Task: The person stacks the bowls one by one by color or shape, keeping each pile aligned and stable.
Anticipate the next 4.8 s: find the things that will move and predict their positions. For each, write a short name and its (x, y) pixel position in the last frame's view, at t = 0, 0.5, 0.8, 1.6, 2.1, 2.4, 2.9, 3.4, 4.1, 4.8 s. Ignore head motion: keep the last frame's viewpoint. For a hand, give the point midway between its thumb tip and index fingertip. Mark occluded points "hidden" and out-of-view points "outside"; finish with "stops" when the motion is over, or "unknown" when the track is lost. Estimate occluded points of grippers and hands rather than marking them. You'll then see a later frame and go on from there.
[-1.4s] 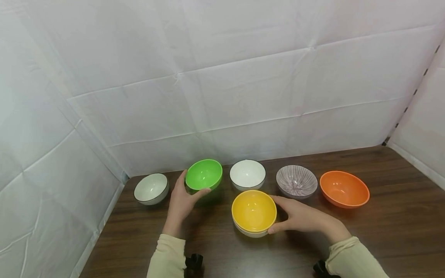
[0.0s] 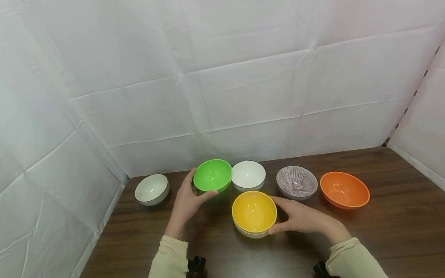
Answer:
green plastic bowl: (213, 177) (216, 178) (219, 178) (225, 180) (231, 183) (235, 185) (239, 187) (243, 189) (246, 193) (252, 204)
left hand: (208, 178) (212, 178) (214, 179) (220, 180) (226, 183) (229, 184) (232, 186) (235, 187) (239, 190) (244, 199)

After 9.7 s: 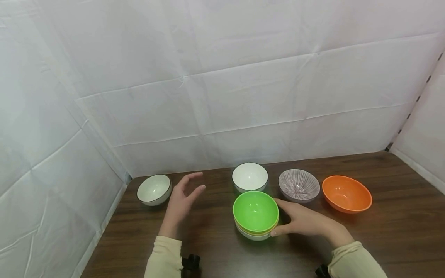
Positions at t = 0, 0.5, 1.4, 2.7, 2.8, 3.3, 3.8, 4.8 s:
left hand: (206, 178) (189, 174) (164, 180) (157, 190) stops

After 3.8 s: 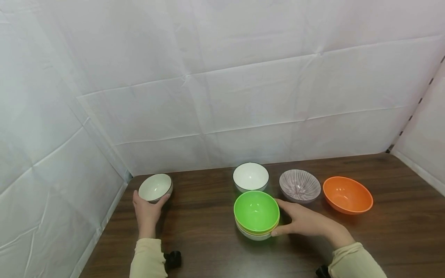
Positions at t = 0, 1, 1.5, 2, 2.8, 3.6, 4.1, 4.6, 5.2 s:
off-white ceramic bowl with dark rim: (156, 188) (157, 189) (157, 190) (159, 188) (166, 184) (180, 178) (188, 176) (196, 176) (205, 177)
left hand: (156, 190) (157, 190) (158, 190) (160, 188) (166, 182) (178, 177) (187, 176) (194, 175) (201, 176)

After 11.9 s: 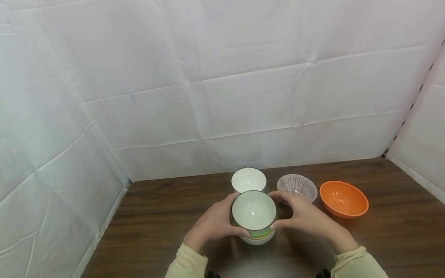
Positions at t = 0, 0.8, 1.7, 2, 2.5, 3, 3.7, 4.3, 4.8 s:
right hand: (268, 207) (269, 208) (271, 205) (273, 203) (280, 196) (302, 184) (336, 177) (339, 184) (335, 189)

